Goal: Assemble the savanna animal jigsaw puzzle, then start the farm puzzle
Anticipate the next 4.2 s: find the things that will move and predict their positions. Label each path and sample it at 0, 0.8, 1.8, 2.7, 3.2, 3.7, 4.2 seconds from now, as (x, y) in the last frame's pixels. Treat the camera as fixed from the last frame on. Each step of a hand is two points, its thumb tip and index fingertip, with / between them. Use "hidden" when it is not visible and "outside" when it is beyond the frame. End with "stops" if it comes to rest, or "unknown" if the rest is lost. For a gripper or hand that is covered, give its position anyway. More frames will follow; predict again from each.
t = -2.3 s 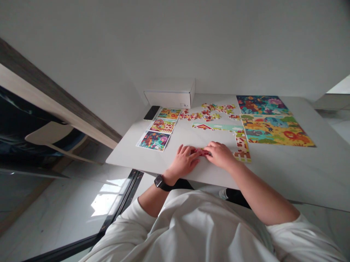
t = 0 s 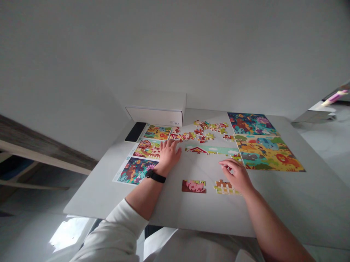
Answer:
right hand: (223, 166)/(219, 165) (222, 166)/(218, 159) (237, 149)/(233, 146) (223, 133)/(221, 130) (220, 130)/(217, 122) (217, 130)/(211, 128) (207, 129)/(207, 123)

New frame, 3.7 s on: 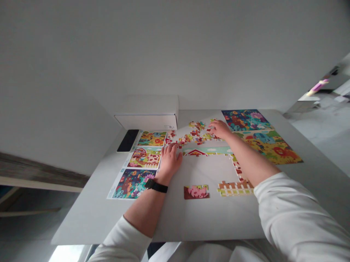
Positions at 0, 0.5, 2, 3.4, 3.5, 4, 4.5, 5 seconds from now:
green and brown puzzle edge piece: hidden (205, 128) (216, 179) (213, 188) stops
left hand: (179, 153)/(180, 145) (179, 154)/(180, 144) (209, 172)/(208, 173) (206, 187)/(203, 181) stops
right hand: (213, 129)/(207, 128) (204, 129)/(203, 123) (218, 173)/(214, 166) (217, 193)/(211, 186) (217, 192)/(211, 186) (217, 190)/(213, 185) stops

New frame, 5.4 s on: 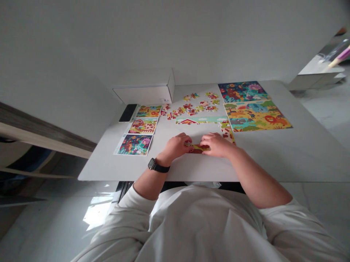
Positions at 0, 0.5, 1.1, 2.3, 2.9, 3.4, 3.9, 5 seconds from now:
left hand: (192, 148)/(191, 144) (192, 148)/(191, 145) (190, 145)/(190, 142) (169, 118)/(170, 116) (175, 129)/(177, 128) (175, 128)/(178, 126) (173, 128)/(173, 120) (164, 125)/(160, 120)
right hand: (203, 152)/(200, 149) (202, 152)/(200, 149) (206, 145)/(202, 141) (222, 133)/(220, 131) (211, 137)/(207, 137) stops

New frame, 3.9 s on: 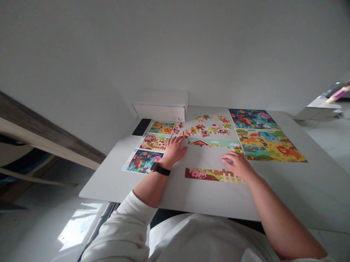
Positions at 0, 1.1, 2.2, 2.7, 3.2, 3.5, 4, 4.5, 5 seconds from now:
left hand: (186, 147)/(186, 139) (177, 143)/(172, 137) (178, 137)/(180, 133) (177, 138)/(181, 135) (172, 138)/(178, 131) (172, 140)/(179, 135) (176, 138)/(176, 130) (175, 140)/(173, 133) (187, 139)/(187, 129)
right hand: (224, 160)/(220, 160) (224, 160)/(220, 161) (227, 154)/(223, 156) (230, 150)/(226, 151) (235, 148)/(229, 149) (237, 151)/(232, 151) (246, 153)/(241, 153) (244, 153)/(240, 153) (230, 146)/(225, 147)

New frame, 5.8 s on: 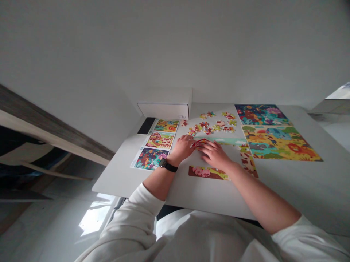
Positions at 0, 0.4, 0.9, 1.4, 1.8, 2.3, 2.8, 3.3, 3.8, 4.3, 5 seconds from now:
left hand: (194, 147)/(197, 143) (193, 146)/(196, 144) (194, 147)/(197, 144) (194, 147)/(196, 144) (185, 138)/(189, 133) (188, 142)/(192, 137) (187, 141)/(188, 132) (192, 142)/(195, 136) (195, 144)/(197, 140) (195, 145)/(199, 142) (194, 140)/(197, 139)
right hand: (202, 156)/(196, 150) (201, 157)/(195, 149) (201, 156)/(196, 149) (201, 156)/(197, 150) (202, 154)/(197, 148) (208, 147)/(204, 144) (212, 143)/(208, 140) (248, 124)/(245, 122) (246, 140)/(241, 138) (242, 144)/(237, 144) (236, 133)/(234, 130)

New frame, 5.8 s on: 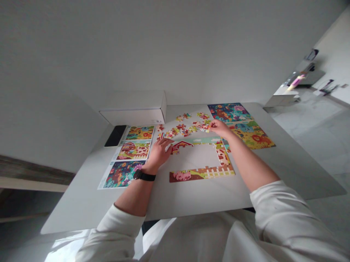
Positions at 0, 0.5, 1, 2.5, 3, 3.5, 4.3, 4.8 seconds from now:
red, white and yellow puzzle piece: (206, 127) (203, 138) (209, 130) hidden hidden (207, 130) hidden hidden
left hand: (171, 145)/(174, 142) (169, 138)/(171, 133) (166, 144)/(169, 138) (165, 145)/(168, 141) (167, 145)/(171, 141) (163, 146)/(164, 140) (167, 145)/(165, 138) (166, 144)/(165, 138)
right hand: (208, 129)/(210, 127) (207, 137)/(210, 136) (211, 129)/(212, 128) (180, 128)/(177, 127) (183, 131)/(180, 129) (175, 135)/(171, 135) (180, 125)/(180, 121) (177, 129)/(174, 127)

